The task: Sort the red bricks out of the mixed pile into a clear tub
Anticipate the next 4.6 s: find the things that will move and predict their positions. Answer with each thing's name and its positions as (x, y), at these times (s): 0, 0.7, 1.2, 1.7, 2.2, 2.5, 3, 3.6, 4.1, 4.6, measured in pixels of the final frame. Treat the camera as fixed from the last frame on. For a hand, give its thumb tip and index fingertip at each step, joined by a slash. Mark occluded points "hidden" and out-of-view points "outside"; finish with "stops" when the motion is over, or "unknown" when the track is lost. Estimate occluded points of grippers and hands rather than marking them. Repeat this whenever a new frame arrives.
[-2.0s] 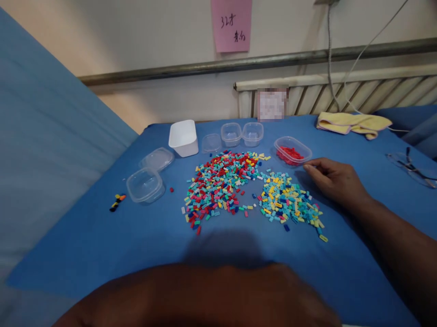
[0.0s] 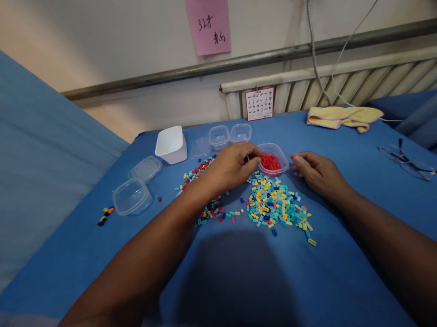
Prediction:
left hand: (258, 161)/(263, 160) (240, 162)/(244, 161) (228, 169)/(237, 164) (239, 167)/(244, 170) (236, 168)/(242, 170) (238, 166)/(241, 166) (258, 154)/(259, 152) (232, 186)/(239, 188) (232, 188)/(239, 188) (222, 185)/(229, 186)
right hand: (293, 159)/(290, 163) (292, 161)/(291, 167) (291, 164)/(290, 169) (290, 165)/(288, 169) stops

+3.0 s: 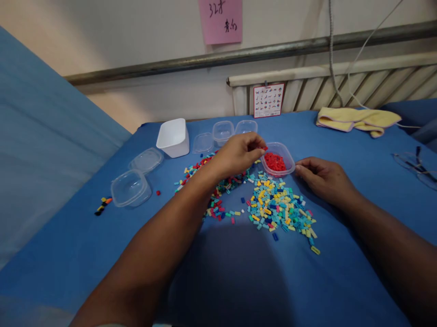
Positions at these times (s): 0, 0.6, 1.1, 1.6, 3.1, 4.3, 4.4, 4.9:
left hand: (264, 153)/(265, 151) (234, 184)/(241, 187) (234, 186)/(241, 187) (224, 183)/(231, 185) (232, 195)/(235, 198) (226, 199)/(227, 204) (227, 203)/(226, 209) (231, 203)/(229, 211)

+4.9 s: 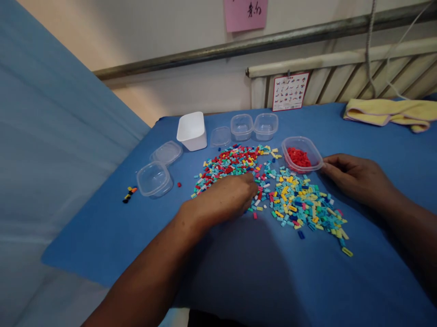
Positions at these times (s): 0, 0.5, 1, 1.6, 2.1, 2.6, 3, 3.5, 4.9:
left hand: (251, 195)/(248, 203) (271, 169)/(271, 170) (263, 164)/(263, 168) (255, 172)/(258, 175) (261, 168)/(258, 174) (256, 194)/(255, 201) (269, 180)/(271, 181) (266, 139)/(269, 139) (231, 207)/(236, 210)

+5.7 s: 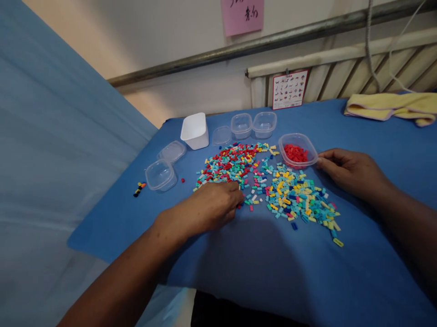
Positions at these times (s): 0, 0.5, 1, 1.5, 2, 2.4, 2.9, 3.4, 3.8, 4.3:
left hand: (232, 209)/(235, 210) (231, 216)/(234, 221) (235, 219)/(237, 223) (237, 222)/(239, 228) (241, 221)/(241, 230) (265, 190)/(265, 196) (269, 133)/(272, 134) (256, 173)/(254, 158) (255, 162)/(251, 150) (254, 152)/(256, 152)

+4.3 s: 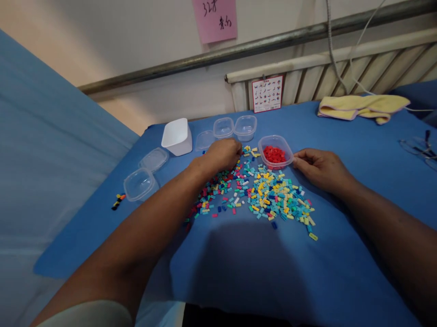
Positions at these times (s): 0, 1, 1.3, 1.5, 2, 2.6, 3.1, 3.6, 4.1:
left hand: (237, 157)/(240, 156) (237, 155)/(241, 154) (263, 144)/(269, 142) (252, 149)/(256, 149) (231, 168)/(233, 170) (227, 179)/(233, 178) (233, 178)/(234, 181) stops

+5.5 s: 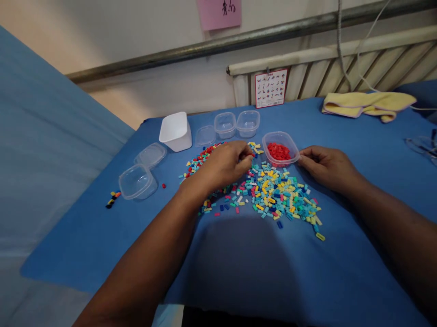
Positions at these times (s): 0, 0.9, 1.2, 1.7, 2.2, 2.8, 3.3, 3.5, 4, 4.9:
left hand: (249, 159)/(252, 158) (233, 168)/(238, 169) (235, 169)/(234, 171) (267, 140)/(269, 138) (231, 160)/(237, 161) (231, 165)/(236, 166) (233, 165)/(236, 169) (233, 165)/(235, 168) (233, 163)/(234, 165) (228, 179)/(232, 182)

